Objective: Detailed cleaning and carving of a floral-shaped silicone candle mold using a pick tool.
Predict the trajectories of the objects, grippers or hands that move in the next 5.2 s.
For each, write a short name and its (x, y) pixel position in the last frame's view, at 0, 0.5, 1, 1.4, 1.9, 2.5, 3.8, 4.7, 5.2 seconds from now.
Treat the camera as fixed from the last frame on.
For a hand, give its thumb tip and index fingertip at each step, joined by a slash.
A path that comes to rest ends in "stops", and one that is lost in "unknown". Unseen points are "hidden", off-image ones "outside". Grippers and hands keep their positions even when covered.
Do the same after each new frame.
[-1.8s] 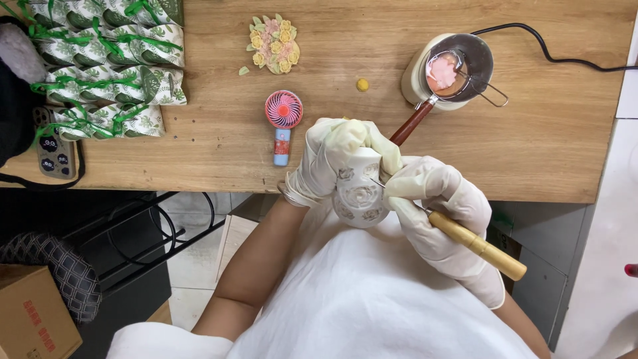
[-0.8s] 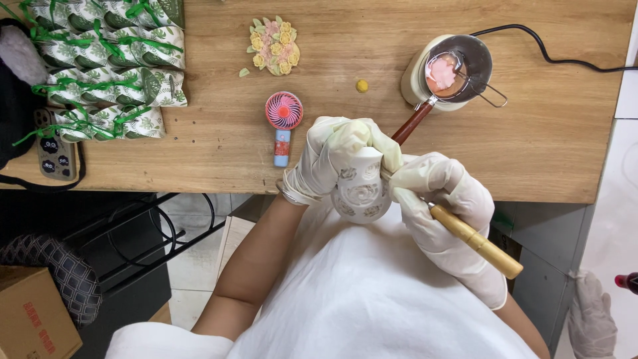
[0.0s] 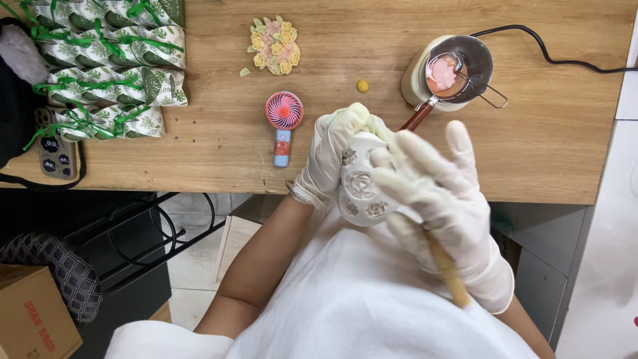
white silicone flower mold: (364, 183) (370, 188) (370, 193) (376, 192) (374, 193) (374, 194) (368, 200) (380, 185) (402, 156)
wooden-handled pick tool: (440, 255) (515, 225) (498, 196) (469, 226) (460, 224) (456, 229) (494, 227) (521, 230) (483, 167)
left hand: (363, 116)/(376, 142) (369, 111)/(393, 160) (377, 111)/(401, 163) (380, 111)/(389, 152) (376, 116)/(383, 153) (375, 116)/(383, 153) (374, 115)/(382, 152) (373, 112)/(393, 153) (380, 137)/(395, 124)
right hand: (409, 179)/(410, 163) (423, 190)/(426, 171) (444, 186)/(454, 195) (423, 193)/(435, 190) (407, 190)/(420, 189) (399, 191)/(417, 193) (433, 182)/(446, 181) (467, 205)/(483, 207) (429, 147)/(455, 155)

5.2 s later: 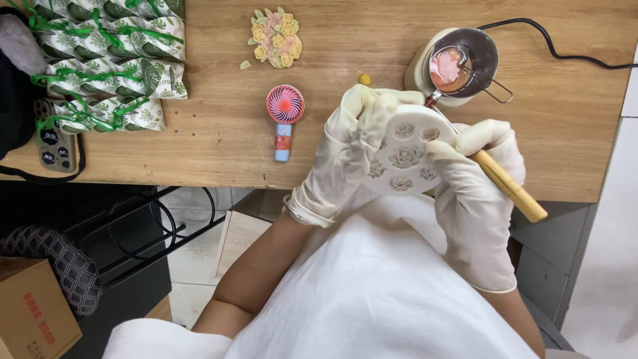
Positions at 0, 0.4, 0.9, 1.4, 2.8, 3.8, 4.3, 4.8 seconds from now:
white silicone flower mold: (406, 153) (408, 166) (405, 183) (411, 195) (428, 169) (423, 179) (409, 189) (399, 194)
wooden-handled pick tool: (488, 165) (495, 159) (471, 159) (482, 162) (528, 190) (490, 154) (556, 210) (510, 217)
left hand: (384, 133)/(399, 120) (410, 125)/(410, 127) (412, 147)/(413, 150) (428, 162)/(418, 173) (395, 118)/(419, 130) (417, 127)/(442, 124) (390, 101)/(427, 147) (401, 104)/(425, 151)
right hand: (434, 144)/(461, 152) (438, 141)/(464, 143) (447, 147)/(448, 153) (441, 150)/(427, 134) (509, 125)/(530, 158) (454, 124)/(470, 135) (540, 170)/(527, 170) (452, 179)/(468, 189)

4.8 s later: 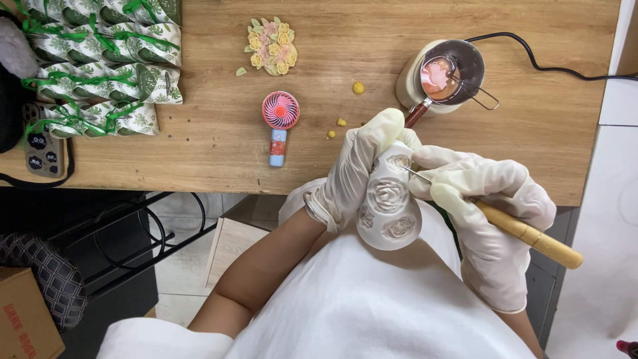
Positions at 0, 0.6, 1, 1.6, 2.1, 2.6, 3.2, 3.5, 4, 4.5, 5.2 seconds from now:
white silicone flower mold: (390, 197) (384, 200) (383, 200) (385, 196) (389, 193) (387, 193) (390, 195) (390, 194) (383, 189) (375, 184) (384, 174)
wooden-handled pick tool: (493, 215) (487, 218) (487, 219) (490, 213) (476, 215) (482, 216) (467, 219) (470, 219) (482, 214) (472, 226) (479, 215)
left hand: (389, 111)/(413, 156) (385, 117)/(403, 151) (381, 119)/(398, 149) (378, 112)/(402, 154) (374, 112)/(399, 149) (378, 108)/(402, 147) (386, 118)/(402, 150) (385, 116)/(403, 152) (381, 111)/(401, 151) (385, 101)/(400, 146) (398, 112)/(411, 137)
right hand: (439, 181)/(454, 190) (432, 183)/(450, 192) (432, 184)/(449, 195) (433, 178)/(449, 186) (428, 176)/(441, 178) (436, 178)/(449, 183) (414, 182)/(433, 184) (424, 180)/(442, 181) (437, 175)/(451, 177) (418, 196)/(429, 194) (431, 178)/(447, 180)

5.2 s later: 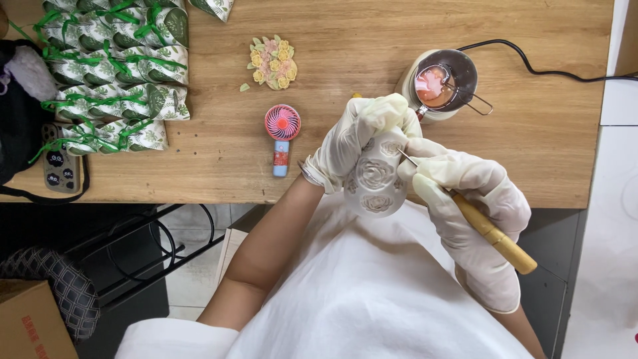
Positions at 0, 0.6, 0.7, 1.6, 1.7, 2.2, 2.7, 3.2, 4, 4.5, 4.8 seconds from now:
white silicone flower mold: (377, 175) (378, 174) (378, 174) (380, 172) (382, 173) (375, 185) (361, 187) (363, 185) (366, 183) hidden hidden
wooden-handled pick tool: (469, 211) (465, 209) (464, 208) (459, 205) (464, 206) (476, 219) (483, 233) (483, 230) (485, 208) (540, 184) (516, 184)
pink and blue handheld fan: (282, 137) (282, 137) (282, 137) (282, 137) (282, 137) (282, 137) (282, 137) (282, 137) (282, 137) (282, 137) (236, 127)
left hand: (387, 114)/(403, 139) (395, 109)/(403, 137) (396, 111)/(402, 136) (395, 113)/(404, 135) (396, 113)/(405, 133) (401, 135)/(402, 150) (404, 171)/(387, 160) (412, 170)/(385, 159) (403, 150)/(395, 156) (360, 75)/(340, 71) (346, 77)/(326, 81)
right hand: (421, 177)/(436, 179) (419, 177)/(435, 176) (417, 176)/(433, 176) (414, 172)/(435, 179) (418, 171)/(438, 176) (425, 192)/(439, 197) (418, 203)/(433, 201) (417, 194)/(436, 198) (430, 182)/(445, 181) (497, 142)/(504, 155) (479, 153)/(486, 156)

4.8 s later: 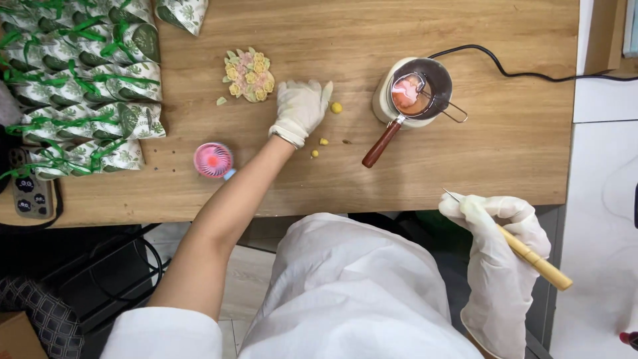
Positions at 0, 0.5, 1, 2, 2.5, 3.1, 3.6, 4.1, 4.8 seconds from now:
white silicone flower mold: hidden hidden (344, 217) (432, 121) (344, 194) (371, 223) (388, 219) (392, 217) (391, 199)
wooden-handled pick tool: (508, 237) (506, 233) (417, 197) (434, 207) (443, 211) (428, 186) (456, 184) (449, 176) (465, 165)
pink and blue handheld fan: (218, 165) (195, 204) stops
left hand: (333, 99)/(313, 102) (313, 85)/(303, 104) (298, 168)/(321, 190) (430, 123)/(422, 98) (330, 169)/(329, 162) (357, 190)/(368, 188) (368, 173)/(387, 174) (369, 178)/(385, 170) (356, 160)/(393, 148)
right hand: (470, 202)/(477, 205) (464, 195)/(466, 195) (386, 179)/(384, 184) (494, 132)/(496, 143) (424, 170)/(408, 172) (412, 175)/(404, 170) (423, 170)/(426, 172) (413, 165)/(419, 168) (415, 143)/(426, 154)

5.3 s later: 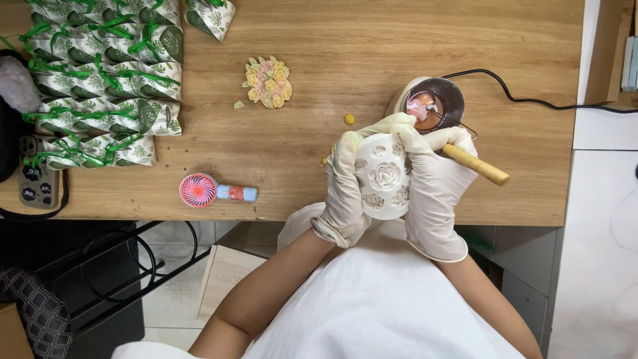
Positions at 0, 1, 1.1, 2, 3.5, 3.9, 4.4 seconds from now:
white silicone flower mold: (384, 177) (381, 176) (383, 184) (389, 201) (382, 216) (365, 241) (339, 254)
wooden-handled pick tool: (457, 154) (552, 173) (530, 194) (481, 224) (503, 256) (480, 294) (451, 302)
left hand: (346, 131)/(387, 125) (350, 108)/(371, 138) (358, 113)/(369, 142) (361, 126)/(387, 156) (366, 139)/(390, 177) (364, 187)/(390, 207) (356, 241)/(363, 238)
right hand: (408, 130)/(427, 146) (568, 151)/(515, 164) (557, 167)/(505, 182) (438, 184)/(432, 198) (470, 224)/(457, 226) (443, 263)/(428, 263) (414, 276)/(399, 278)

